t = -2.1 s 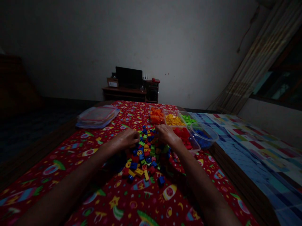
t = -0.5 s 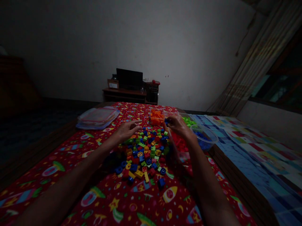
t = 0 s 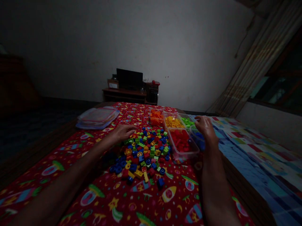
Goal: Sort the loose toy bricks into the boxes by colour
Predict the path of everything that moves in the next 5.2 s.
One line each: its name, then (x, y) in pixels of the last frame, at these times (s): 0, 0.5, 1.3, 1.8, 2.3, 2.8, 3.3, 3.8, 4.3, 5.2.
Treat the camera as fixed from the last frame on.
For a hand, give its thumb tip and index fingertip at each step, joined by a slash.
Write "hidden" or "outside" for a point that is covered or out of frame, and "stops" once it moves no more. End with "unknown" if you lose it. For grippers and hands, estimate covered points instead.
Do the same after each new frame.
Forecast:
pile of mixed toy bricks: (143, 156) (143, 156) (143, 156) (143, 156) (143, 156) (143, 156) (143, 156) (143, 156) (143, 156) (143, 148)
small toy brick: hidden (154, 135) (158, 126) (179, 124) hidden hidden hidden hidden hidden hidden
small toy brick: hidden hidden hidden hidden hidden (150, 132) (159, 129) (160, 125) (182, 125) hidden
left hand: (135, 131)/(137, 130) (129, 131)/(129, 135) (128, 133)/(130, 133) (128, 133)/(130, 133) (128, 133)/(129, 133) (127, 134)/(129, 134) (126, 134)/(129, 134) (126, 134)/(130, 134) (128, 132)/(130, 133) (134, 177)/(137, 151)
right hand: (196, 122)/(193, 119) (154, 133)/(153, 134) (160, 129)/(159, 132) (181, 128)/(179, 130) (154, 132)/(152, 132) (151, 132)/(150, 131) (162, 131)/(160, 132) (164, 128)/(162, 128) (182, 128)/(178, 125) (141, 177)/(135, 165)

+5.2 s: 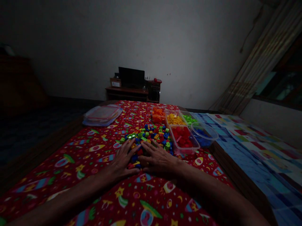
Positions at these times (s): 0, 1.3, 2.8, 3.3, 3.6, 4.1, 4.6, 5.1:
yellow toy brick: hidden (144, 136) (160, 123) (179, 122) hidden hidden hidden hidden
yellow toy bricks: hidden hidden hidden hidden hidden (133, 143) (136, 131) (140, 134)
left hand: (137, 170)/(140, 146) (127, 138)/(134, 136) (139, 126)/(139, 126) (129, 138)/(130, 132) (131, 139)/(134, 130) (130, 136)/(135, 130) (134, 132)/(137, 126) (126, 141)/(128, 139)
right hand: (144, 170)/(138, 159) (145, 137)/(145, 138) (159, 127)/(159, 125) (177, 125)/(177, 123) (161, 128)/(160, 131) (137, 141)/(136, 140) (137, 135)/(133, 130) (139, 136)/(140, 135)

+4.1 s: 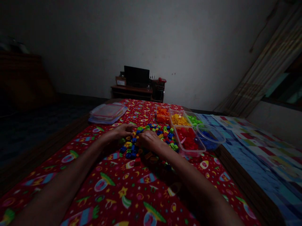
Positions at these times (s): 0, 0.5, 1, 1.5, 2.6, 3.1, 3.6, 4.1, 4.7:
yellow toy bricks: (137, 142) (140, 130) (144, 134) (139, 136) (189, 117) hidden hidden hidden hidden
left hand: (135, 135)/(139, 129) (139, 131)/(141, 126) (130, 140)/(132, 138) (129, 139)/(134, 139) (136, 138)/(134, 138) (135, 134)/(134, 134) (137, 132)/(137, 127) (144, 137)/(146, 130) (146, 133)/(146, 130)
right hand: (141, 141)/(140, 140) (142, 135)/(138, 129) (144, 135)/(145, 134) (144, 137)/(143, 138) (191, 118)/(189, 117) (183, 108)/(182, 112) (142, 135)/(137, 132) (158, 136)/(157, 138) (152, 134)/(151, 129)

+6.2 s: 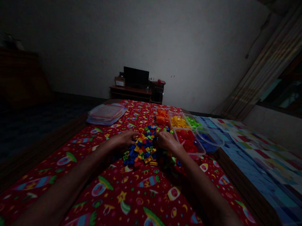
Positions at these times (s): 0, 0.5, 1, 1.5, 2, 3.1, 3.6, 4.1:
orange toy bricks: (158, 137) (148, 138) (141, 137) (168, 122) (169, 117) hidden hidden hidden
green toy bricks: hidden hidden hidden hidden hidden hidden (159, 137) (164, 128)
left hand: (135, 144)/(140, 136) (139, 141)/(142, 135) (140, 138)/(141, 135) (142, 136)/(141, 134) (142, 137)/(142, 134) (144, 138)/(147, 135) (137, 136)/(141, 134) (137, 136)/(140, 134)
right hand: (158, 141)/(155, 137) (151, 139)/(147, 138) (144, 137)/(142, 139) (169, 125)/(168, 128) (169, 118)/(168, 121) (155, 135)/(152, 133) (161, 139)/(159, 138) (162, 130)/(161, 128)

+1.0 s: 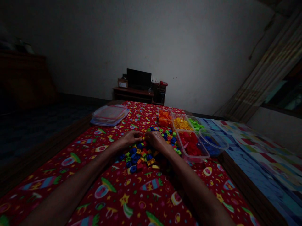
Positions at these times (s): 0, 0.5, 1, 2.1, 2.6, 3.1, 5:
orange toy bricks: (144, 138) (171, 124) (172, 118) hidden hidden hidden hidden
green toy bricks: hidden hidden hidden hidden (162, 139) (168, 130) (167, 125)
right hand: (147, 138)/(145, 140) (172, 126)/(171, 130) (172, 120)/(171, 123) (158, 137)/(155, 134) (164, 140)/(162, 140) (165, 132)/(164, 129) (168, 127)/(165, 127)

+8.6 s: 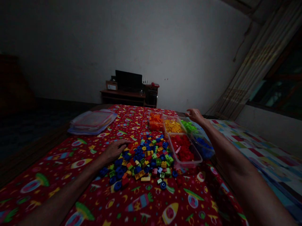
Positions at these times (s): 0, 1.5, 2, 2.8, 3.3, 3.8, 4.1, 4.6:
pile of mixed toy bricks: (141, 161) (146, 157) stops
blue toy bricks: hidden hidden hidden (153, 139) (153, 142) (149, 139) (151, 140) (145, 140)
blue toy brick: hidden hidden hidden hidden (135, 139) (136, 146) (136, 143) (135, 139)
left hand: (127, 145)/(132, 144) (140, 136)/(142, 133) (136, 148)/(142, 144) (138, 144)/(138, 143) (137, 144)/(139, 136) (136, 154)/(139, 150) (139, 148)/(141, 146) (140, 143)/(142, 131)

